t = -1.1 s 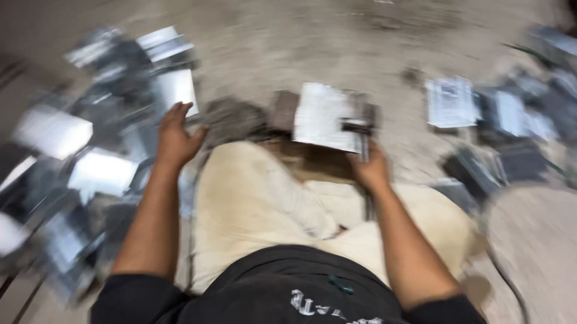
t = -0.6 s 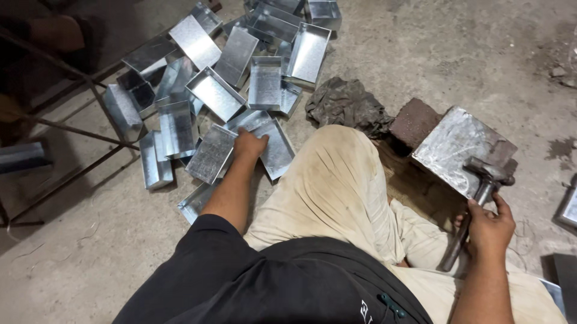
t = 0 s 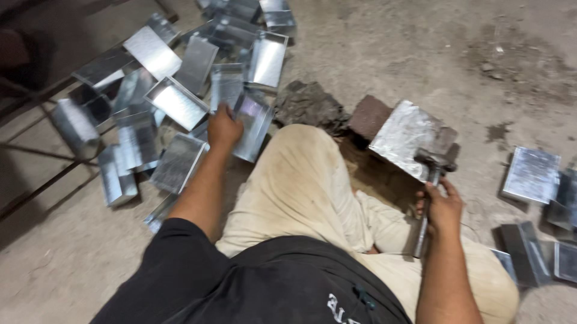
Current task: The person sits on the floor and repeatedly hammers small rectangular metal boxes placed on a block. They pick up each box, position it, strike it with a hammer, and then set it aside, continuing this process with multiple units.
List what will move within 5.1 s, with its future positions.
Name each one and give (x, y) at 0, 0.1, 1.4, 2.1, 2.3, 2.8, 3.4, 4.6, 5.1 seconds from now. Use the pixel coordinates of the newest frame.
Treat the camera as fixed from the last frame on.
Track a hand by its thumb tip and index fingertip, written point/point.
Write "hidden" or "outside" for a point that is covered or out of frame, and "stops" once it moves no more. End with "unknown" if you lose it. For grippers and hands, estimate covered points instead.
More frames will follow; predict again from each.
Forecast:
ball-peen hammer: (431, 184) (431, 187) outside (478, 99) (451, 113) (513, 154) (478, 164) (441, 160) (438, 186)
rectangular sheet-metal box: (251, 128) (273, 101) (414, 141) (411, 139) (413, 137) (389, 127) (385, 129) (355, 138) (383, 126)
left hand: (236, 122)/(229, 114) (253, 97)/(256, 78) (397, 126)/(408, 110) (398, 130)/(408, 115) (399, 127)/(408, 111) (398, 124)/(406, 124) (387, 147)/(405, 110) (377, 130)/(364, 110) (384, 152)/(391, 98)
right hand: (427, 185)/(437, 177) (425, 187)/(435, 181) outside (458, 132)/(478, 107) (445, 143)/(463, 115) (478, 172)/(504, 164) (462, 182)/(490, 167) (431, 177)/(449, 162) (426, 193)/(440, 183)

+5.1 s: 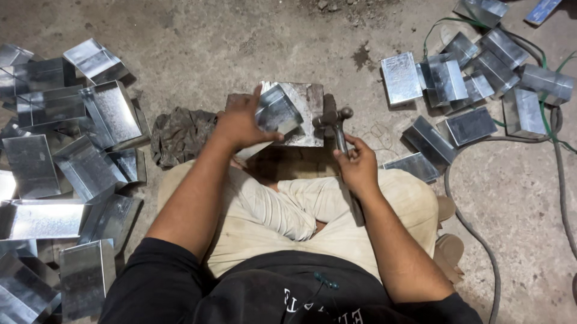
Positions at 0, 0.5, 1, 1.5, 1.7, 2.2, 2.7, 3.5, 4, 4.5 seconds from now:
ball-peen hammer: (341, 142) (341, 152) (347, 119) (334, 117) (344, 124) (368, 50) (292, 62) (313, 90) (360, 101) (360, 117)
rectangular sheet-metal box: (266, 119) (267, 123) (265, 122) (270, 132) (271, 134) (294, 119) (294, 121) (286, 121) (266, 116) (268, 119)
left hand: (279, 142)/(258, 89) (292, 119)/(266, 98) (279, 136)/(268, 98) (278, 124)/(270, 102) (270, 116)/(273, 110) (272, 119)/(270, 96) (275, 119)/(269, 97) (266, 118)/(265, 101) (275, 112)/(280, 104) (277, 147)/(269, 94)
right hand: (335, 154)/(341, 138) (335, 155)/(340, 145) (340, 141)/(350, 128) (330, 131)/(338, 113) (338, 140)/(349, 121) (362, 98)/(375, 73) (301, 101)/(306, 75) (314, 116)/(322, 89) (356, 128)/(372, 106) (359, 140)/(371, 119)

